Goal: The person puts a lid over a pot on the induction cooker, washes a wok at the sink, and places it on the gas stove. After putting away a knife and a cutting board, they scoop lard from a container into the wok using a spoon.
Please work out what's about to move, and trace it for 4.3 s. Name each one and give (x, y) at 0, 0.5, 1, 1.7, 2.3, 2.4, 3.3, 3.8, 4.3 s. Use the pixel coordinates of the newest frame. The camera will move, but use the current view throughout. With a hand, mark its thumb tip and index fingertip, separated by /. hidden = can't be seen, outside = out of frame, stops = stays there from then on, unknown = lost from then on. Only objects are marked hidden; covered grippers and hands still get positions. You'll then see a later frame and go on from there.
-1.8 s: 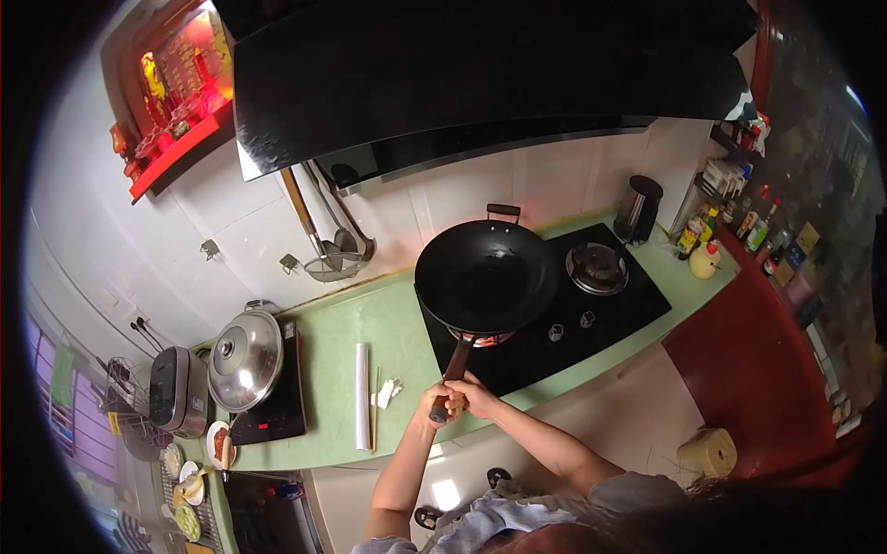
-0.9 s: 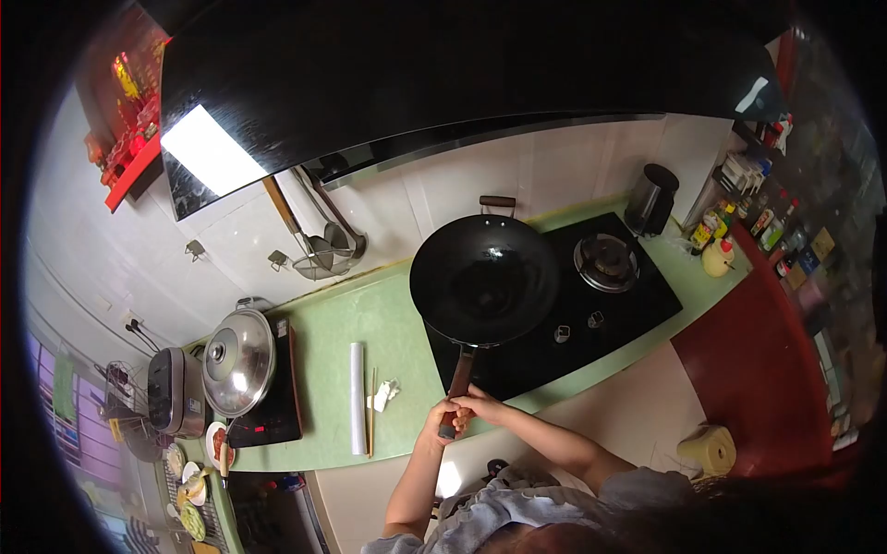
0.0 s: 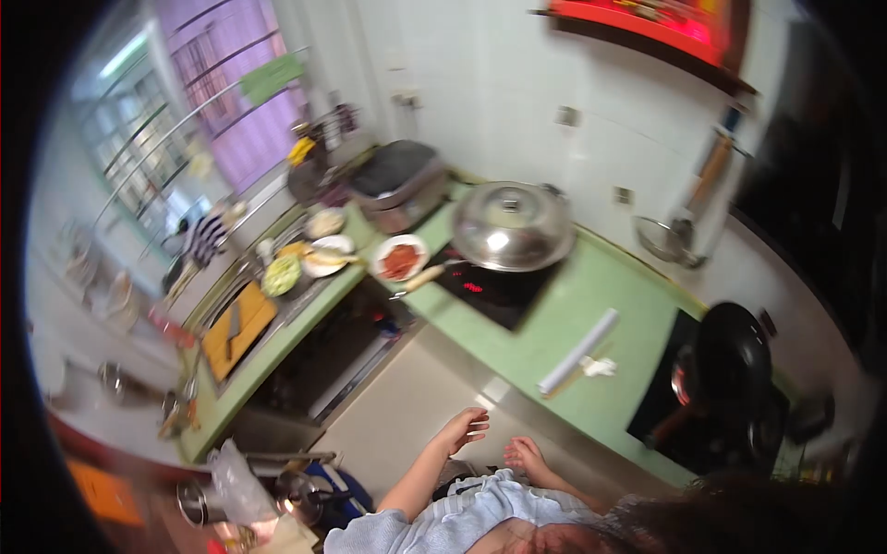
cleaver with wooden handle: (233, 327) (233, 327) (233, 327) (236, 314) (236, 307) (235, 305) (220, 289) (245, 197) (287, 107)
left hand: (480, 411)/(485, 412) (306, 391)/(313, 390) (234, 352)/(232, 353) (234, 329)/(233, 334) (236, 314)/(233, 321) (234, 314)/(230, 320) (211, 302)/(208, 299) (208, 210)/(203, 200) (261, 103)/(263, 96)
right hand: (517, 442)/(513, 440) (389, 369)/(390, 369) (341, 317)/(342, 318) (240, 270)/(238, 263) (238, 276)/(232, 270) (239, 275)/(231, 271) (241, 265)/(236, 263) (268, 264)/(264, 257) (295, 257)/(295, 249)

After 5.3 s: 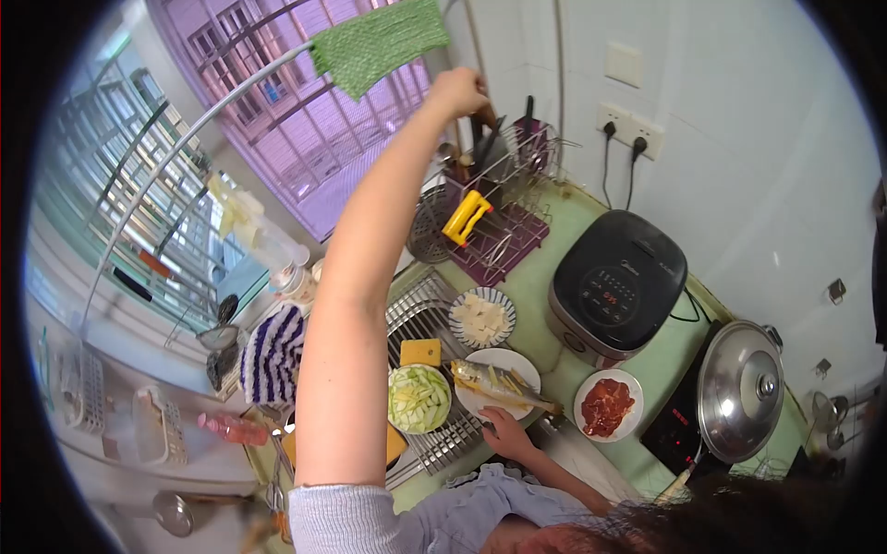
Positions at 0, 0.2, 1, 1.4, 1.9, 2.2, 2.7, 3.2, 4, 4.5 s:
cleaver with wooden handle: (484, 136) hidden hidden hidden hidden hidden hidden hidden hidden (502, 142)
wooden cutting board: (392, 443) (392, 443) (335, 445) (314, 453) (248, 467) (228, 466) (229, 470) (209, 481) (319, 205) (449, 152)
left hand: (484, 99)/(478, 82) (469, 196)/(479, 169) (346, 474)/(350, 470) (320, 473)/(312, 471) (253, 488)/(247, 489) (238, 495)/(236, 497) (238, 505)/(236, 507) outside (284, 246)/(273, 246) (428, 137)/(421, 137)
right hand: (486, 430)/(482, 412) (471, 438)/(463, 421) (405, 477)/(397, 469) (409, 472)/(402, 464) (413, 476)/(406, 468) (422, 472)/(412, 464) (427, 472)/(418, 464) (434, 470)/(425, 462) (484, 445)/(478, 432) (495, 426)/(492, 412)

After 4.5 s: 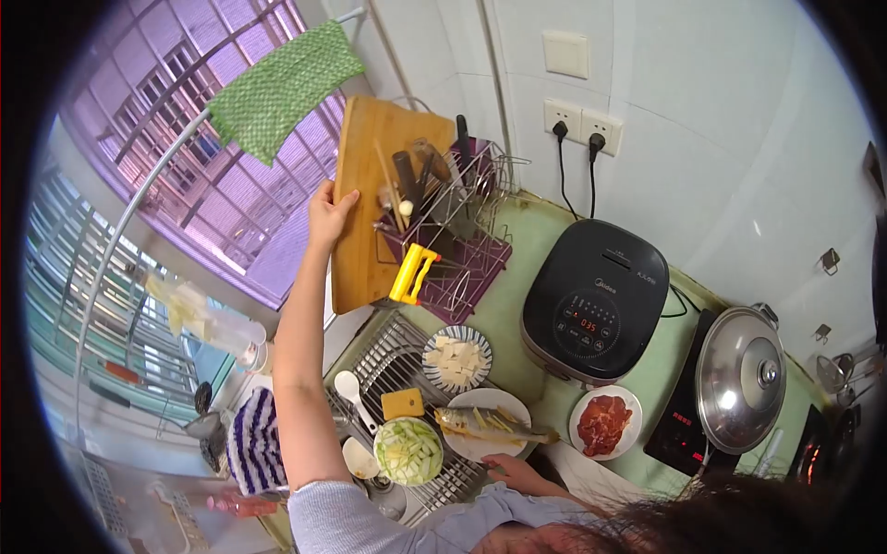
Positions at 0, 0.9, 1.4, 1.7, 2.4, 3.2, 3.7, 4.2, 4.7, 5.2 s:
wooden cutting board: (381, 201) (413, 199) (416, 228) stops
white plate with a fish: (486, 425) (486, 425) (486, 425) (486, 425) (487, 426) (492, 450) (510, 477) (416, 502) (351, 512) (326, 522)
left hand: (354, 190)/(346, 191) (388, 178)/(390, 181) (349, 377)/(344, 362) (369, 508)/(371, 505) (394, 514)/(383, 505) (410, 501)/(386, 488) (417, 508)/(405, 491) (358, 509)/(372, 504) (341, 531)/(343, 526) (321, 542)/(324, 538)
right hand: (490, 474)/(485, 460) (505, 468)/(499, 453) (497, 488)/(487, 475) (492, 491)/(486, 484) (496, 458)/(491, 453) (522, 479)/(515, 475) (531, 514)/(526, 506) (451, 521)/(448, 520) (360, 517)/(358, 500) (325, 530)/(310, 515)

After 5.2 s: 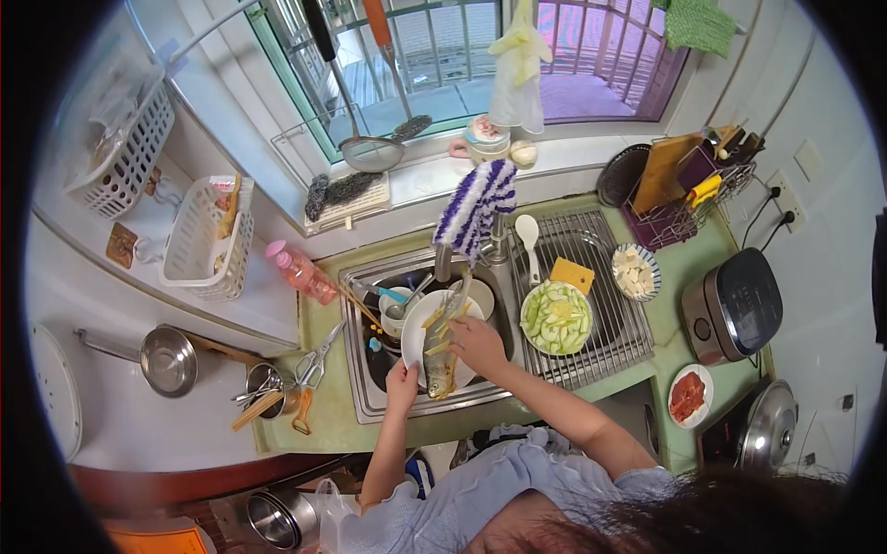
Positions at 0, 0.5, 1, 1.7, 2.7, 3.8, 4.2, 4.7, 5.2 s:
white plate with a fish: (442, 341) (425, 332) (421, 331) (508, 357) outside outside outside stops
roll of plastic wrap: (710, 535) (710, 535) (710, 535) (710, 535) (710, 535) (713, 535) (737, 513) stops
left hand: (415, 362)/(421, 358) (399, 354)/(398, 342) (395, 357)/(392, 340) (469, 371)/(475, 365) outside outside/(724, 540) (732, 526)/(747, 517) (705, 551)/(714, 539) (699, 553)/(706, 543)
right hand: (451, 348)/(451, 321) (435, 340)/(438, 313) (432, 341)/(436, 313) (542, 366)/(548, 344) outside outside outside outside (715, 551)/(715, 546)

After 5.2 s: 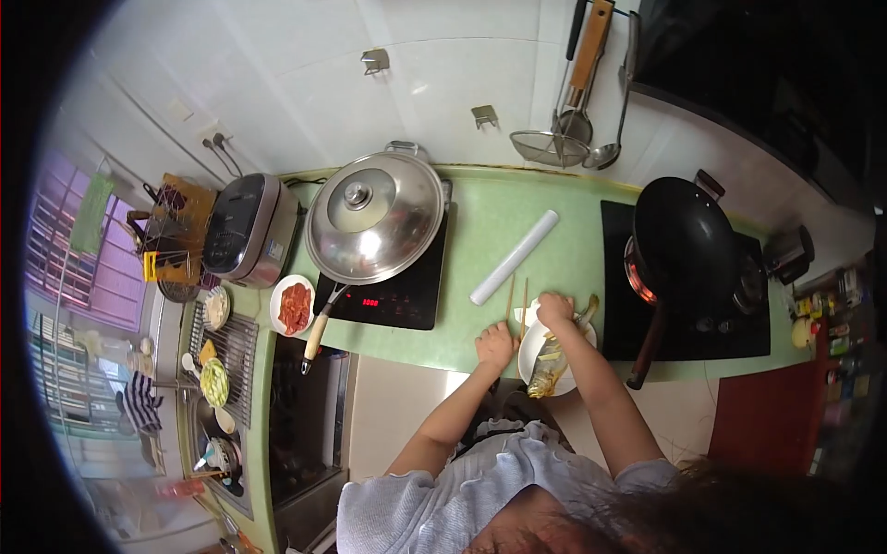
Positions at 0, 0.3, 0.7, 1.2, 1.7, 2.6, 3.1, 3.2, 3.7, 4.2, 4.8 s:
roll of plastic wrap: (514, 258) (514, 258) (514, 258) (514, 258) (514, 258) (694, 362) (753, 486) (761, 486) (790, 506) hidden hidden
crumpled white tissue: (529, 313) (534, 296) (533, 287) (539, 325) (561, 355) (655, 502) (634, 539) hidden hidden hidden hidden
left hand: (510, 342)/(498, 329) (465, 336)/(460, 335) (484, 330)/(479, 329) (538, 338)/(536, 335) (529, 313)/(527, 301) (680, 415)/(687, 378) (753, 491)/(755, 482) (762, 489)/(762, 483) (790, 494)/(786, 498) (799, 503)/(795, 505) (798, 497)/(795, 499)
right hand: (545, 307)/(542, 303) (545, 297)/(546, 292) (547, 290)/(550, 285) (551, 336)/(549, 330) (562, 360)/(565, 352) (656, 508)/(655, 506) (632, 543)/(631, 547) (629, 545)/(629, 547) (767, 511)/(776, 512) unknown

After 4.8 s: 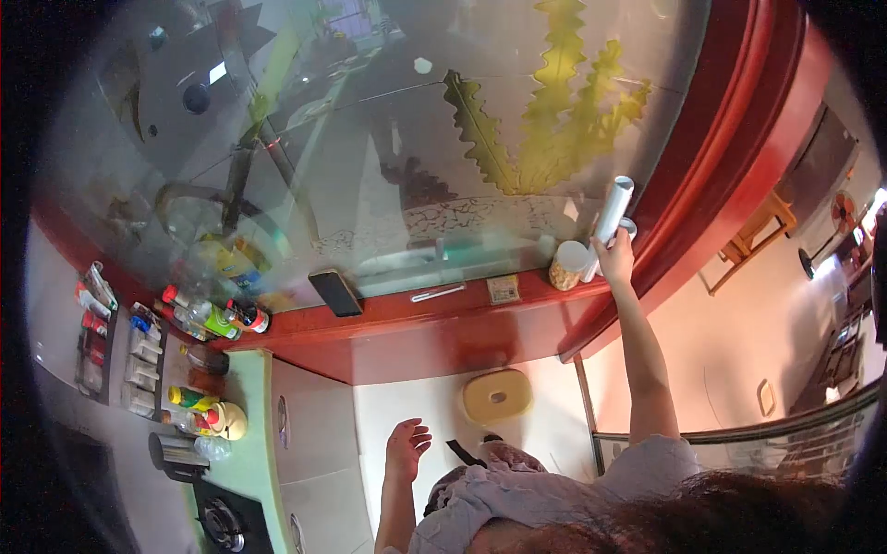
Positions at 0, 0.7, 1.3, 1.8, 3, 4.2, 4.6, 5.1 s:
roll of plastic wrap: (607, 226) (592, 218) (523, 395) hidden hidden hidden hidden hidden
left hand: (410, 427)/(419, 422) (406, 436)/(412, 430) (357, 549)/(352, 539) outside unknown
right hand: (593, 240)/(614, 230) (591, 234)/(630, 213) (346, 508)/(332, 503) unknown

